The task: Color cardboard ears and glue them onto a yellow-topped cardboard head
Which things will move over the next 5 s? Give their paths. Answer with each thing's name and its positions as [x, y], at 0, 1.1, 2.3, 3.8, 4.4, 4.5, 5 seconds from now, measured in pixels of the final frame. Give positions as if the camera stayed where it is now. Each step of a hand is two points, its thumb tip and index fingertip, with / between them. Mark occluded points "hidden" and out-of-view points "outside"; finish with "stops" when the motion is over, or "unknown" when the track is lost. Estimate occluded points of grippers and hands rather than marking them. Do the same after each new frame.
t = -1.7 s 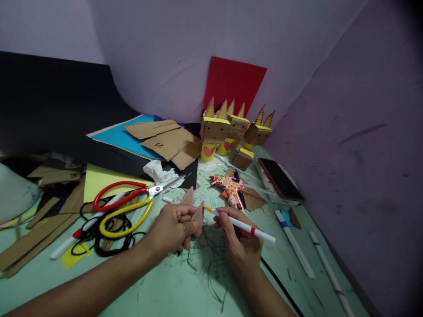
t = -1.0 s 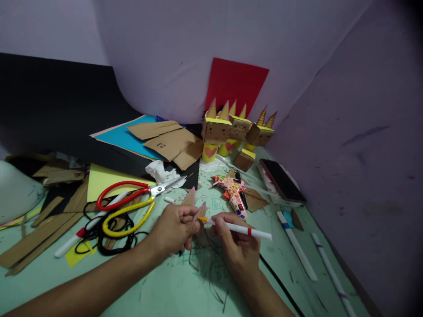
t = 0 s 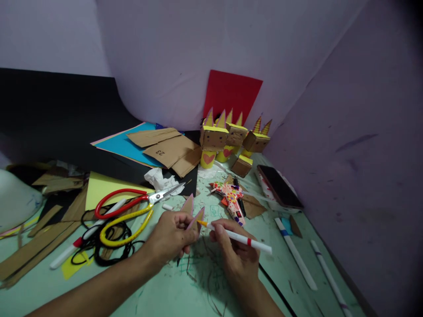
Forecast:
left hand: [201, 234]/[197, 235] [201, 232]/[198, 235] [202, 233]/[202, 232] [199, 232]/[202, 230] [199, 232]/[201, 231] [199, 233]/[201, 231] [197, 219]/[197, 231]
right hand: [218, 226]/[209, 231] [220, 224]/[212, 227] [219, 223]/[212, 225] [220, 222]/[214, 223] [215, 226]/[208, 231] stops

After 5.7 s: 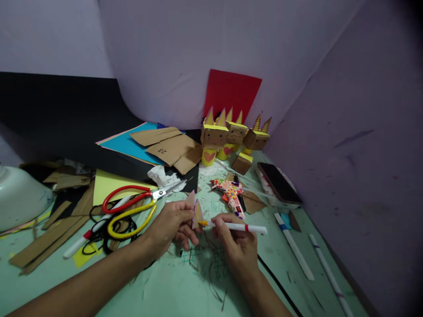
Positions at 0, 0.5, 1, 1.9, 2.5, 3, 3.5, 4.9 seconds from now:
white marker with yellow tip and red band: [234, 226] [236, 228] [225, 236] [235, 235] [236, 217] [230, 219] stops
pink-edged cardboard ear colored yellow: [198, 216] [198, 216] [197, 209] [192, 204] [195, 221] stops
left hand: [200, 212]/[200, 215] [198, 211]/[200, 217] [196, 210]/[195, 215] [189, 205]/[189, 212] [192, 218]/[192, 223] stops
right hand: [217, 219]/[211, 226] [220, 220]/[213, 226] [210, 227]/[211, 220] [224, 226]/[213, 218] [224, 213]/[216, 219] [216, 217]/[211, 226] [215, 216]/[210, 223] [212, 217]/[208, 223]

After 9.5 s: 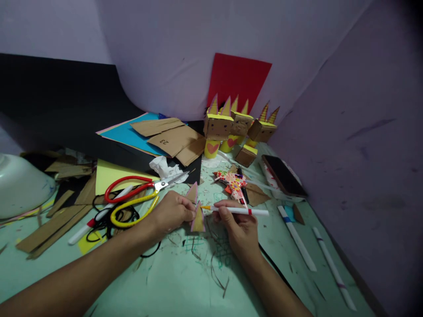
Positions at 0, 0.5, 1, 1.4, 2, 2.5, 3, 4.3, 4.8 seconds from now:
white marker with yellow tip and red band: [235, 210] [234, 211] [251, 209] [277, 205] [250, 205] [231, 215] [218, 221] [224, 219] [246, 215]
pink-edged cardboard ear colored yellow: [198, 220] [198, 220] [207, 222] [206, 220] [206, 220] [206, 220] [205, 219] [206, 215] [198, 211]
left hand: [195, 217]/[198, 221] [194, 217]/[197, 222] [198, 213]/[193, 223] [196, 188]/[189, 191] [190, 203]/[194, 204] [194, 212]/[200, 211] [186, 210]/[192, 215] [208, 218]/[204, 225] [196, 211]/[196, 217]
right hand: [218, 207]/[214, 207] [219, 208]/[213, 212] [236, 197]/[230, 196] [264, 191]/[256, 189] [236, 195]/[230, 191] [221, 207]/[214, 201] [209, 235]/[207, 209] [206, 227]/[215, 202] [234, 205]/[224, 218]

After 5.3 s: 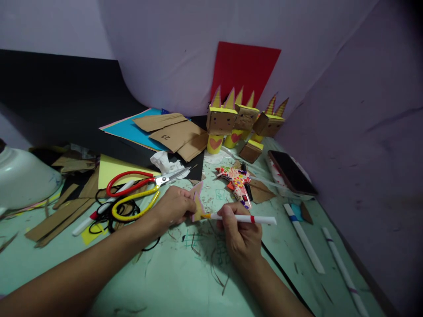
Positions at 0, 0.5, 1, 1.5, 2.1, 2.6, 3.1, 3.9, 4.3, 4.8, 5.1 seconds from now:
white marker with yellow tip and red band: [239, 218] [238, 219] [238, 220] [236, 219] [237, 217] [239, 218] [240, 218] [235, 223] [228, 222] [267, 202] [266, 204]
pink-edged cardboard ear colored yellow: [198, 210] [199, 210] [199, 211] [198, 211] [198, 211] [199, 211] [198, 212] [199, 211] [199, 212] [208, 217] [208, 217]
left hand: [196, 209]/[195, 215] [196, 210]/[195, 214] [196, 210]/[196, 215] [195, 212]/[194, 216] [195, 213]/[194, 216] [195, 213]/[192, 216] [195, 213]/[194, 216] [194, 213]/[194, 216] [195, 213]/[196, 218] [189, 196]/[189, 197] [197, 197]/[191, 191]
right hand: [225, 209]/[218, 220] [222, 209]/[217, 222] [222, 211]/[215, 223] [221, 210]/[215, 223] [223, 208]/[218, 222] [223, 209]/[217, 224] [224, 209]/[218, 221] [220, 213]/[211, 225] [217, 211]/[212, 226] [262, 187]/[246, 199] [260, 188]/[243, 198]

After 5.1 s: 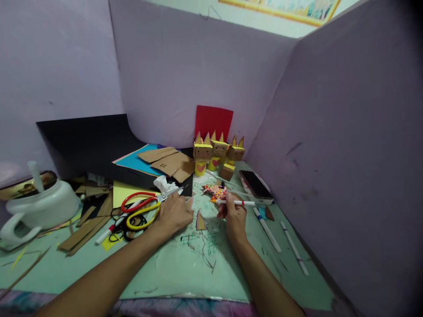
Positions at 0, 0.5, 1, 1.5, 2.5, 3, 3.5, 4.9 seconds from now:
white marker with yellow tip and red band: [233, 203] [228, 205] [223, 208] [236, 207] [229, 217] stops
pink-edged cardboard ear: [189, 204] [195, 207] [201, 213] [199, 217] stops
left hand: [191, 208]/[186, 205] [191, 210]/[192, 205] [202, 213]/[197, 213] [202, 222]/[198, 221] stops
right hand: [228, 192]/[221, 202] [218, 199]/[219, 194] [209, 209]/[215, 199] [225, 199]/[219, 198] [218, 210]/[213, 213] [217, 211]/[212, 214] [215, 212]/[210, 220] [217, 213]/[212, 219]

